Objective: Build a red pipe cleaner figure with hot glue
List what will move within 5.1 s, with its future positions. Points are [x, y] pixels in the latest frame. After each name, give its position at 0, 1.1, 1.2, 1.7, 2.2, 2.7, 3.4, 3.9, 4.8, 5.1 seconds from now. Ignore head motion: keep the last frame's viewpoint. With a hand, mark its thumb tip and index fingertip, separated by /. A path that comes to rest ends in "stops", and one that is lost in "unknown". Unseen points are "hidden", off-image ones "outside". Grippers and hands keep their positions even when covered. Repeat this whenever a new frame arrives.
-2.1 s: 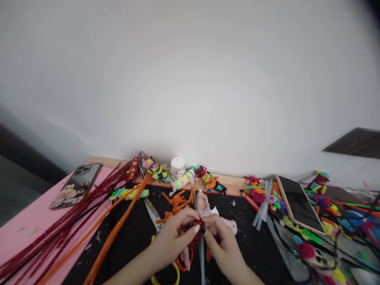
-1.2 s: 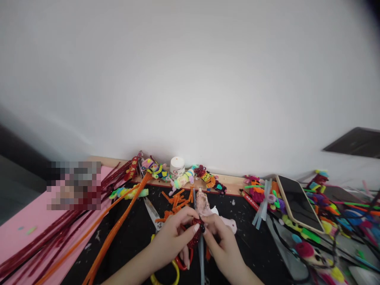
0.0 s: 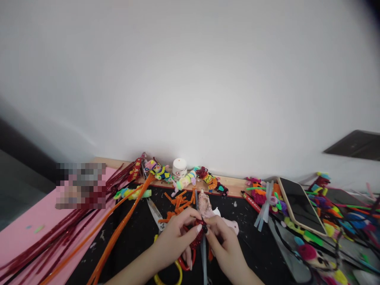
red pipe cleaner figure: [198, 233] [197, 233] [198, 233] [200, 222] [202, 222] [207, 221] [206, 220] [205, 221] [203, 224] [203, 224]
left hand: [202, 225]/[202, 225] [202, 225]/[202, 225] [202, 225]/[202, 225] [200, 223]/[201, 212] [201, 226]/[198, 201] [172, 195]/[174, 193] [122, 181]/[118, 176] unknown
right hand: [205, 227]/[202, 230] [206, 228]/[201, 228] [206, 228]/[201, 228] [208, 228]/[204, 209] [203, 230]/[200, 220] [207, 225]/[209, 220] [207, 226]/[208, 220] [206, 225]/[208, 222] [203, 230]/[205, 224] [202, 232]/[204, 225]

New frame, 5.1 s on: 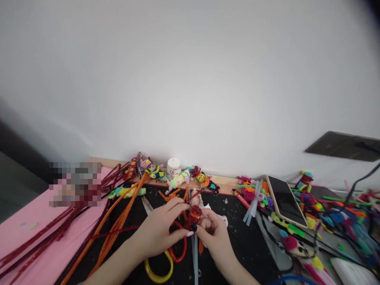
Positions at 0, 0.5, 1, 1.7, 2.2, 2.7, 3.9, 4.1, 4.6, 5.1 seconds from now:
red pipe cleaner figure: [194, 218] [189, 221] [189, 243] [175, 207] [162, 191] [168, 192] [184, 216] stops
red glitter pipe cleaner: [134, 228] [135, 234] [167, 241] [192, 214] [216, 227] [235, 238] [220, 271] stops
left hand: [187, 231]/[193, 211] [189, 235]/[194, 209] [186, 278]/[197, 235] [176, 216]/[181, 196] [161, 188]/[164, 183] [170, 192]/[169, 178] [182, 210]/[189, 205] [182, 210]/[189, 207] stops
right hand: [193, 226]/[195, 220] [192, 229]/[188, 219] [199, 221]/[192, 215] [227, 197]/[227, 206] [229, 196]/[232, 205] [226, 196]/[222, 204] [196, 220]/[198, 228] [196, 220]/[199, 228] [196, 220]/[200, 230] [197, 222]/[201, 231]

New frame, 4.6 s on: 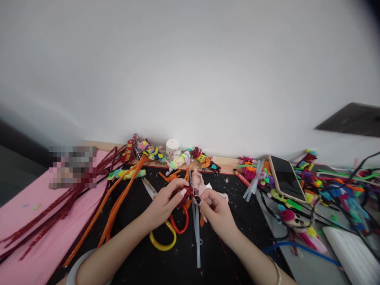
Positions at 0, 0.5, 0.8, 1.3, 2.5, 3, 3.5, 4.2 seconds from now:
red pipe cleaner figure: [186, 196] [187, 197] [186, 198] [186, 198] [172, 184] [176, 189] stops
red glitter pipe cleaner: [221, 241] [222, 243] [223, 243] [224, 245] [174, 263] stops
pale pink hot glue gun: [201, 187] [201, 187] [201, 187] [201, 187] [201, 190] [209, 197] [209, 197] hidden
left hand: [184, 190]/[190, 187] [184, 192]/[190, 189] [185, 193]/[191, 190] [185, 193]/[190, 190] [171, 175]/[172, 169] [176, 179]/[178, 175] stops
right hand: [197, 198]/[202, 206] [198, 200]/[203, 208] [199, 199]/[202, 207] [197, 200]/[201, 208] [210, 198]/[206, 185] [199, 204]/[205, 206] [199, 202]/[201, 206] unknown

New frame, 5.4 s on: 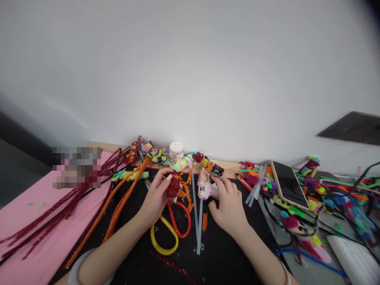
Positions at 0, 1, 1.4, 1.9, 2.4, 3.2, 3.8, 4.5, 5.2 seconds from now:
red pipe cleaner figure: [173, 187] [175, 188] [177, 192] [182, 196] [185, 200] [187, 201] stops
red glitter pipe cleaner: [175, 267] [177, 264] [205, 246] [225, 237] [225, 238] [226, 245] [229, 248] [230, 248] [231, 252]
left hand: [173, 177]/[172, 172] [175, 178]/[174, 172] [175, 180]/[176, 174] [181, 186]/[184, 182] [186, 192]/[189, 187] [187, 194]/[190, 190] stops
right hand: [215, 199]/[212, 180] [181, 267]/[177, 262] [191, 223]/[192, 216] [206, 201]/[205, 210] [209, 198]/[200, 208] [205, 200]/[202, 212] [205, 201]/[201, 207] stops

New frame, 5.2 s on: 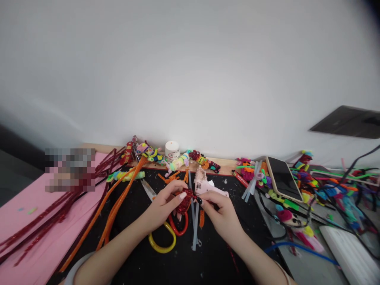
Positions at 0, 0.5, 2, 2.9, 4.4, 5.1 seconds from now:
left hand: [185, 194]/[188, 190] [186, 195]/[189, 190] [187, 194]/[193, 187] [188, 198]/[192, 197] [189, 199]/[191, 199] [189, 201]/[192, 200]
right hand: [201, 199]/[195, 204] [201, 200]/[195, 206] [201, 202]/[194, 206] [200, 206]/[194, 206] [201, 205]/[195, 208] [202, 206]/[198, 213]

